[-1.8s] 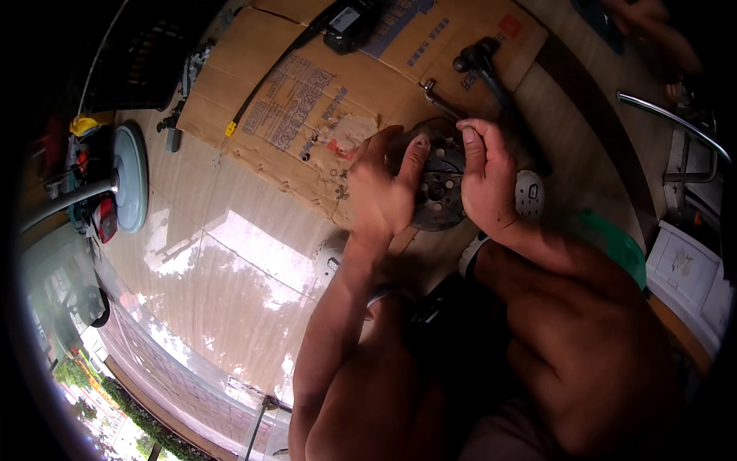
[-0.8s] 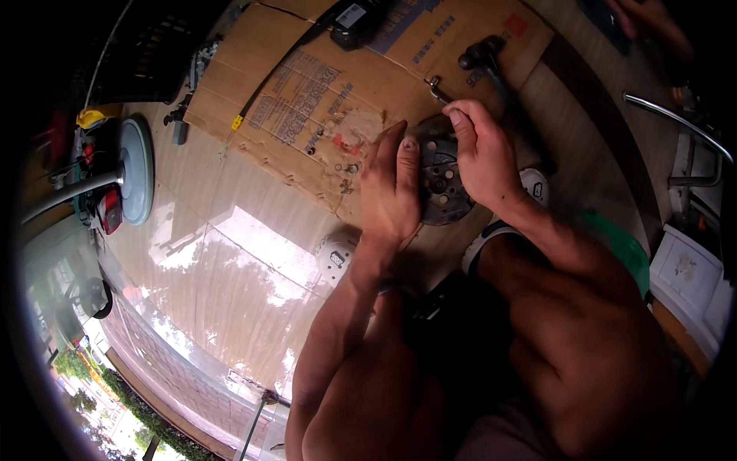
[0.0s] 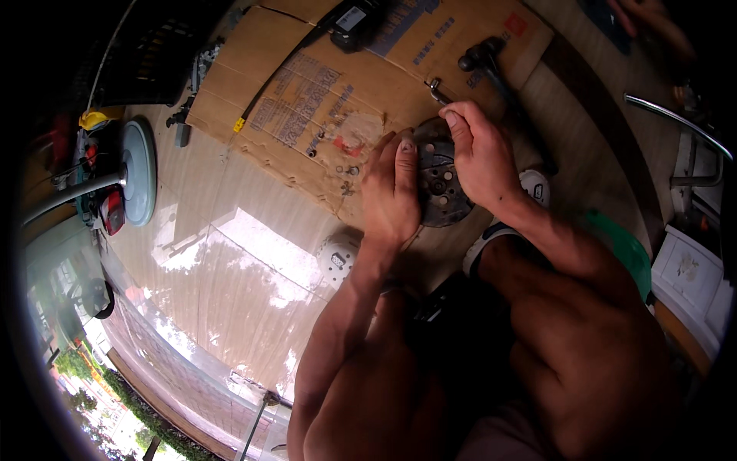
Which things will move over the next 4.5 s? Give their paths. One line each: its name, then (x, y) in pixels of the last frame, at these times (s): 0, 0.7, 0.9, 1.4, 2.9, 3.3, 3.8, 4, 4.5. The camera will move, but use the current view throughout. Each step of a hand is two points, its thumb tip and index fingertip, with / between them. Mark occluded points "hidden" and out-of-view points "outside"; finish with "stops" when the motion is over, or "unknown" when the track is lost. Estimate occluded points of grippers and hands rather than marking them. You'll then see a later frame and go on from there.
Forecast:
left hand: (404, 144)/(404, 135) (408, 142)/(405, 135) (413, 143)/(409, 136) (416, 142)/(407, 137) (323, 177)/(297, 147) (341, 160)/(314, 144) (374, 142)/(363, 124) (379, 146)/(373, 130) (383, 235)/(381, 235)
right hand: (449, 116)/(446, 111) (452, 117)/(451, 111) (457, 118)/(457, 114) (459, 116)/(457, 108) (284, 139)/(293, 148) (307, 128)/(307, 139) (355, 103)/(348, 111) (370, 108)/(363, 117) (450, 245)/(418, 142)

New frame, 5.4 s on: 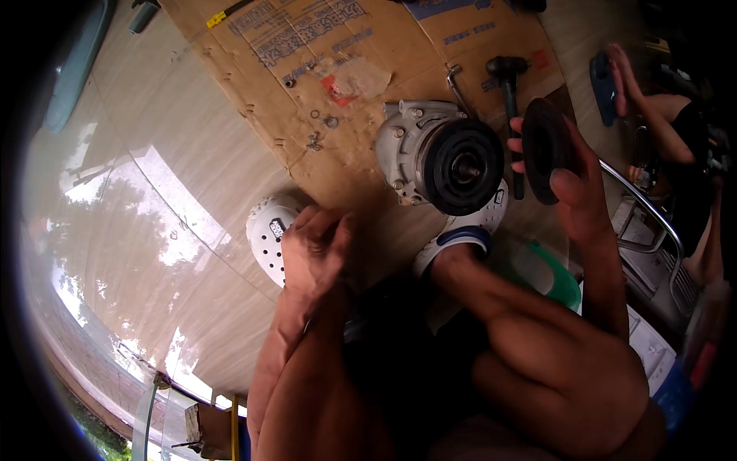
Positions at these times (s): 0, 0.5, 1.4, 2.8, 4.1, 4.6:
dark round clutch plate: (546, 151) (541, 173) (540, 174) (517, 170) (541, 182) (527, 190)
right hand: (538, 184)/(537, 101) (541, 237)/(533, 109) (510, 252)/(543, 100) (489, 233)/(517, 103) (613, 214)/(501, 118) (574, 282)/(500, 116)

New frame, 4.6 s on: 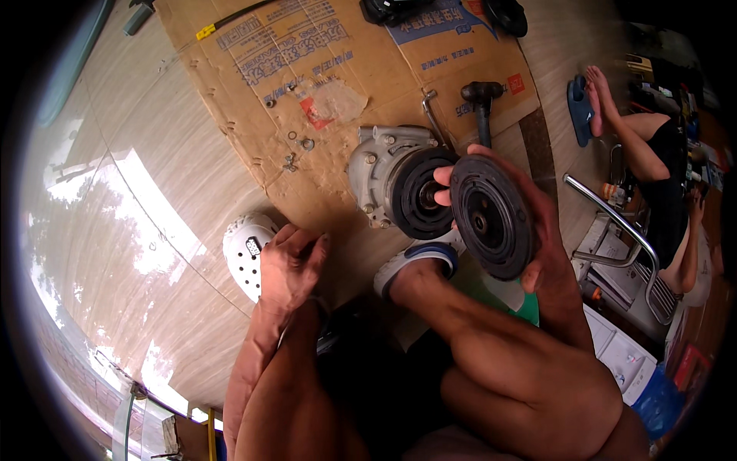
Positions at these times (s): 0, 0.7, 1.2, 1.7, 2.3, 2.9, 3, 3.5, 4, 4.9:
dark round clutch plate: (491, 217) (494, 208) (465, 199) (447, 196) (437, 199) stops
right hand: (533, 302)/(469, 144) (514, 284)/(484, 140) (446, 256)/(481, 140) (437, 241)/(458, 138) (430, 248)/(438, 148) (435, 248)/(446, 150) (443, 248)/(447, 155) (448, 239)/(454, 161) (436, 243)/(442, 163) (433, 245)/(438, 169)

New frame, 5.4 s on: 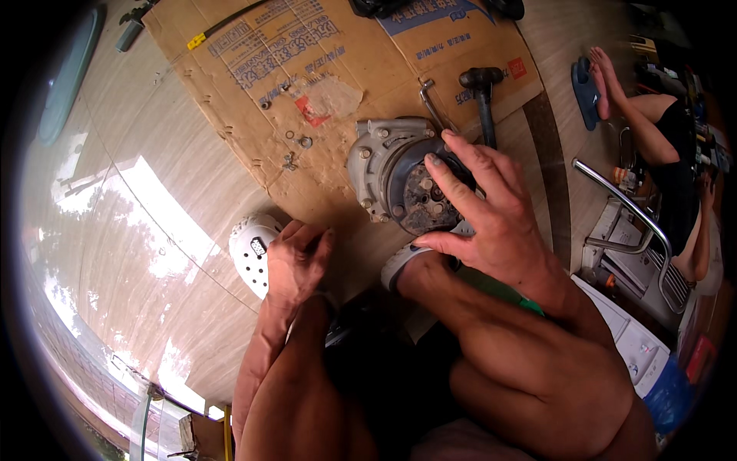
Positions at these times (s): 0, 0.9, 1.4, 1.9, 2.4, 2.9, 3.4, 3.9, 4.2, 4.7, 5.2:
left hand: (328, 234)/(325, 230) (330, 233)/(326, 230) (330, 233)/(326, 230) (330, 231)/(325, 227) (345, 263)/(347, 254) (383, 257)/(384, 251) (385, 256)/(384, 250) (386, 256)/(382, 250) (381, 258)/(378, 251) stops
right hand: (430, 240)/(433, 162) (429, 240)/(430, 164) (431, 236)/(428, 163) (429, 238)/(430, 162) (425, 235)/(428, 161) (426, 236)/(431, 159) (463, 170)/(444, 143) (453, 174)/(437, 146) stops

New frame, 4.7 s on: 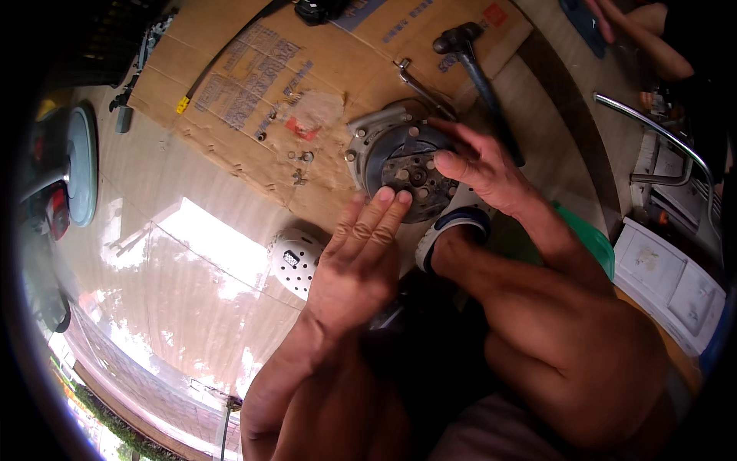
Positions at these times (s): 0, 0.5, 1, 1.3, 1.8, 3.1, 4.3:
right hand: (437, 157)/(429, 126) (432, 157)/(427, 126) (431, 157)/(427, 126) (434, 161)/(423, 123) (431, 176)/(428, 126) (430, 161)/(419, 134) (420, 75)/(431, 35)

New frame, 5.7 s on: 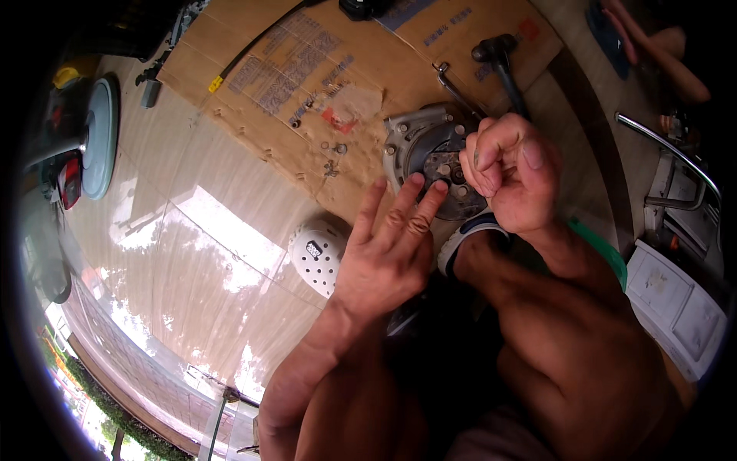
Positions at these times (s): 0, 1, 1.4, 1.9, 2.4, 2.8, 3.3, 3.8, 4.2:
left hand: (420, 238)/(418, 232) (415, 237)/(418, 224) (422, 252)/(419, 235) (421, 254)/(419, 234) (411, 243)/(412, 233) (421, 250)/(419, 236) (413, 249)/(415, 228) (421, 243)/(421, 230) (425, 245)/(424, 232)
right hand: (534, 142)/(480, 158) (581, 122)/(517, 152) (589, 129)/(528, 155) (606, 126)/(540, 153) (598, 119)/(531, 149) (510, 111)/(472, 140) (572, 244)/(510, 216) (545, 231)/(512, 208) (516, 87)/(476, 127)

